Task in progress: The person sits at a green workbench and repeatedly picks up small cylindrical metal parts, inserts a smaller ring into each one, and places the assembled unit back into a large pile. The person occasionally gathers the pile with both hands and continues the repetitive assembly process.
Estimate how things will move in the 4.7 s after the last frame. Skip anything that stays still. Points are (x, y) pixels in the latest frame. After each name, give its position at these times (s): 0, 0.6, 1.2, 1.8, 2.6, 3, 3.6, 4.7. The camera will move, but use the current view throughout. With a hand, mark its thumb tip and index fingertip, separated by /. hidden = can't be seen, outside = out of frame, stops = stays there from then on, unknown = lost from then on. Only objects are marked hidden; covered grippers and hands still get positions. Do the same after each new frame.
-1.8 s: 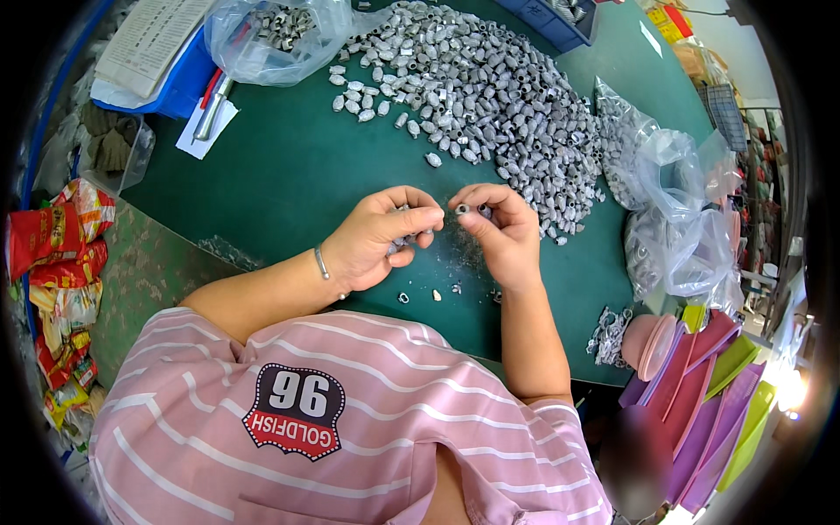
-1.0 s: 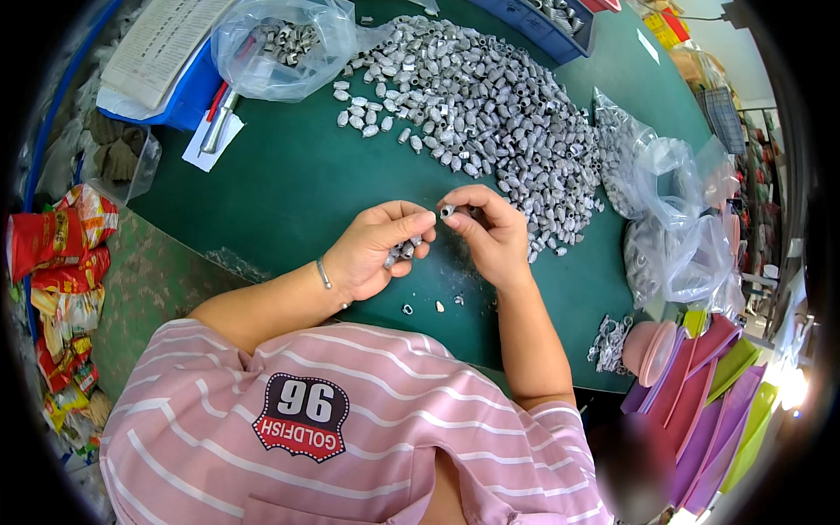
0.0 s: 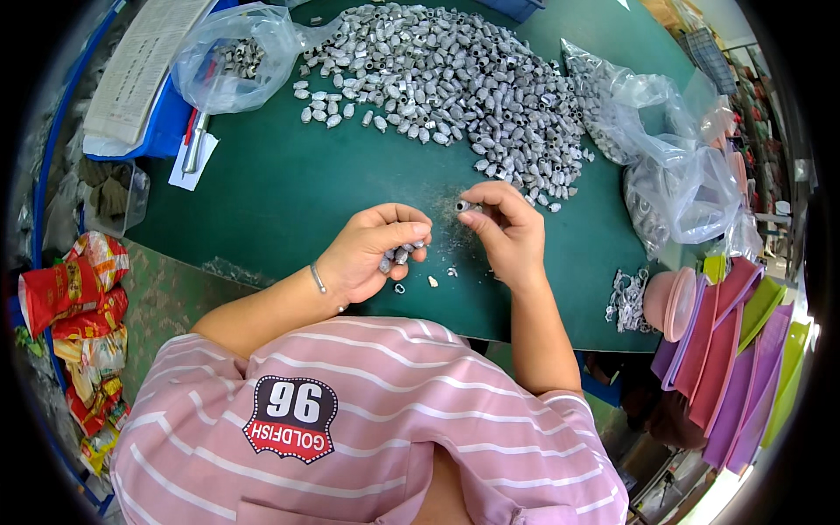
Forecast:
small hollow gray metal part: (466, 206) (450, 228) (431, 233) hidden hidden hidden hidden hidden
small hollow gray metal part: hidden hidden (473, 213) (451, 233) hidden hidden hidden hidden
small hollow gray metal part: hidden hidden hidden hidden (472, 212) (450, 227) hidden hidden
left hand: (420, 224)/(422, 226) (433, 223)/(442, 230) (422, 216)/(436, 222) (436, 228)/(441, 232) (429, 226)/(433, 230) (434, 224)/(443, 232) (431, 226)/(441, 230) (424, 215)/(435, 221)
right hand: (462, 217)/(467, 198) (446, 238)/(457, 225) (487, 219)/(481, 208) (461, 240)/(463, 223) (475, 219)/(479, 210) (453, 237)/(471, 224) (498, 187)/(493, 175) (499, 207)/(498, 192)

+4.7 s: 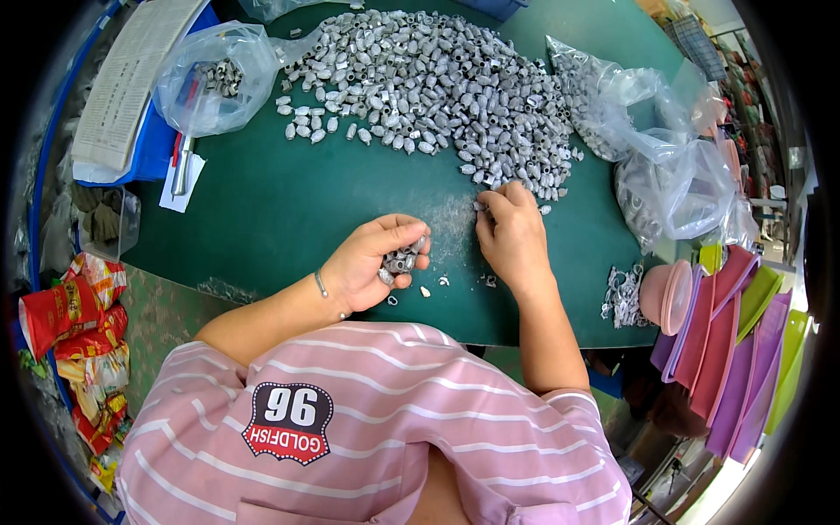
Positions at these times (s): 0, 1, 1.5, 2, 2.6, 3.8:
handful of small gray metal parts: (400, 260) (403, 253) (394, 253) (458, 229) (657, 123) hidden
small hollow gray metal part: (479, 206) (474, 227) (472, 219) hidden hidden hidden
left hand: (412, 227)/(424, 231) (413, 222)/(429, 226) (407, 219)/(413, 218) (474, 225)/(476, 215) (417, 203)/(423, 195) (451, 125)/(449, 115)
right hand: (488, 212)/(487, 197) (460, 232)/(469, 201) (466, 232)/(492, 184) (477, 180)/(448, 163) (683, 120)/(673, 113) (482, 143)/(489, 121)

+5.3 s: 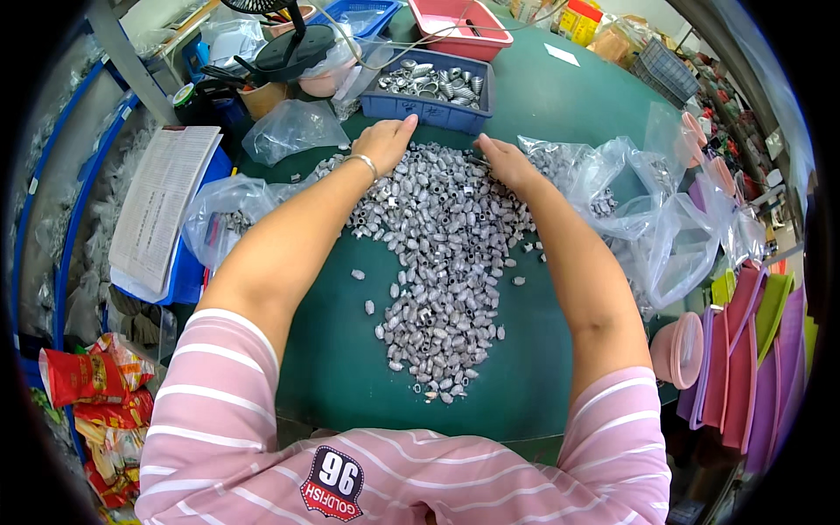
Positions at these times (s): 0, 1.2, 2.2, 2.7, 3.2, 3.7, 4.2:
pile of small gray metal parts: (437, 249) (444, 292) (430, 294) (426, 299) (434, 300) (429, 274) (431, 288)
left hand: (416, 121)/(408, 130) (444, 267)/(449, 246) (529, 180)/(521, 186) (505, 217)/(496, 236) (432, 210)/(449, 218) (318, 156)/(306, 153) (386, 179)/(391, 169)
right hand: (481, 139)/(476, 147) (563, 212)/(592, 175) (520, 206)/(528, 197) (488, 247)/(484, 237) (505, 226)/(494, 221) (459, 145)/(458, 140) (427, 167)/(411, 171)

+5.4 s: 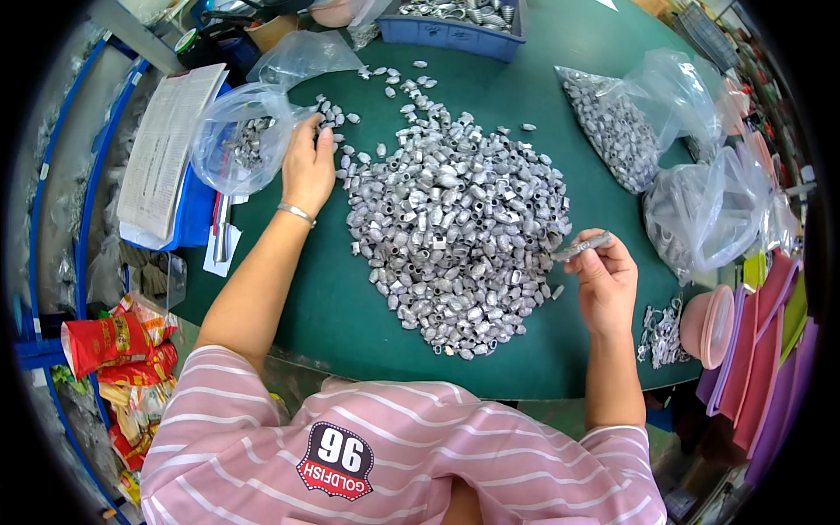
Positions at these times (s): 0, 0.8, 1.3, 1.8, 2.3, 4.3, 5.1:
large clear bag of gray parts: (623, 121) (623, 121) (623, 121) (623, 121) (623, 121) (583, 114) (622, 164)
small clear bag of metal parts: (245, 139) (233, 130) (231, 115) (242, 113) stops
short silver metal rod: (583, 245) (637, 315) hidden hidden hidden hidden hidden
left hand: (325, 130)/(317, 117) (291, 129)/(298, 116) (291, 111)/(289, 97) (341, 104)/(345, 92) (403, 94)/(413, 91) (453, 201)/(468, 174) (449, 215)/(463, 195)
right hand: (582, 252)/(579, 235) (629, 324)/(637, 313) (610, 259)/(612, 252) (445, 94)/(435, 81) (429, 98)/(417, 101) (571, 31)/(569, 29) (612, 228)/(615, 217)

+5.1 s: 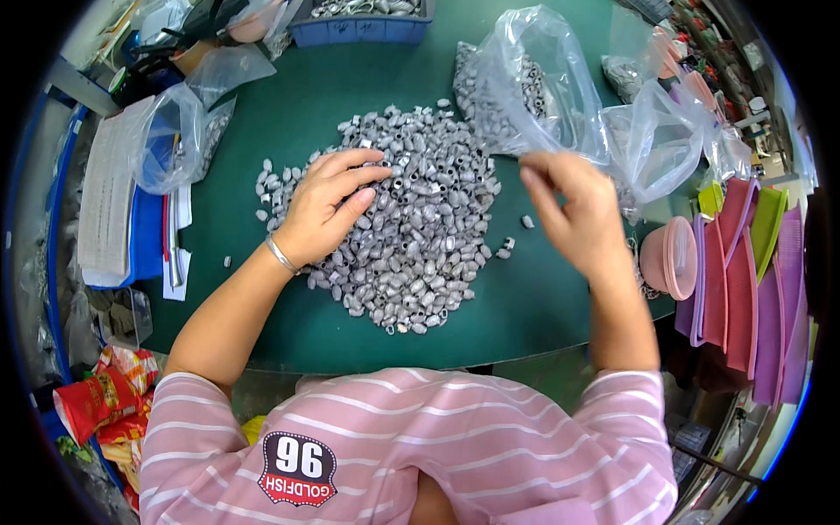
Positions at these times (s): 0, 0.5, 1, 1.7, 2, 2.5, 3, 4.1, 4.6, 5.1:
small hollow gray metal part: hidden hidden (458, 216) (461, 240) (465, 248) hidden hidden hidden hidden hidden
small hollow gray metal part: (528, 222) (528, 222) (528, 222) (528, 222) (528, 222) (529, 220) (524, 250) hidden hidden hidden
small hollow gray metal part: hidden hidden hidden hidden hidden (486, 251) (486, 251) (484, 250) (497, 270) (494, 275)
left hand: (372, 194)/(384, 173) (374, 216)/(375, 188) (374, 231)/(373, 201) stops
right hand: (534, 175)/(535, 164) (464, 204)/(469, 192) (460, 221)/(466, 211) (464, 247)/(470, 222) (480, 242)/(466, 234) (534, 220)/(538, 211) (517, 257)/(527, 243) (492, 256)/(493, 246) (493, 277)/(498, 263) (488, 284)/(508, 255)

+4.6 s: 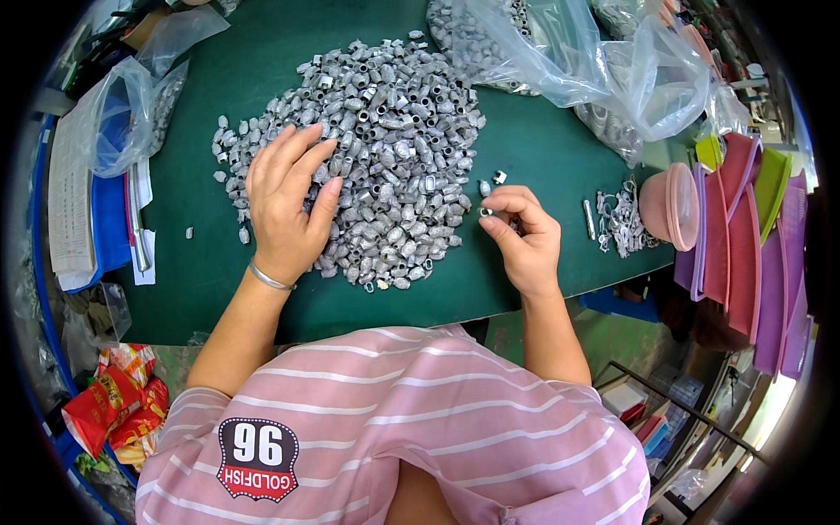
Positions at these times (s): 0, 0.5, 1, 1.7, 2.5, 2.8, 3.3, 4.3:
small hollow gray metal part: hidden hidden hidden (465, 199) (475, 217) (482, 223) hidden hidden
small hollow gray metal part: (484, 188) (484, 188) (484, 188) (484, 188) (484, 188) (484, 188) (482, 184) (490, 213)
right hand: (481, 221)/(486, 204) (476, 229)/(496, 195) (511, 216)/(503, 202) (472, 205)/(473, 194) (486, 217)/(478, 204) (495, 218)/(486, 213) (488, 189)/(492, 175) (499, 202)/(491, 198)

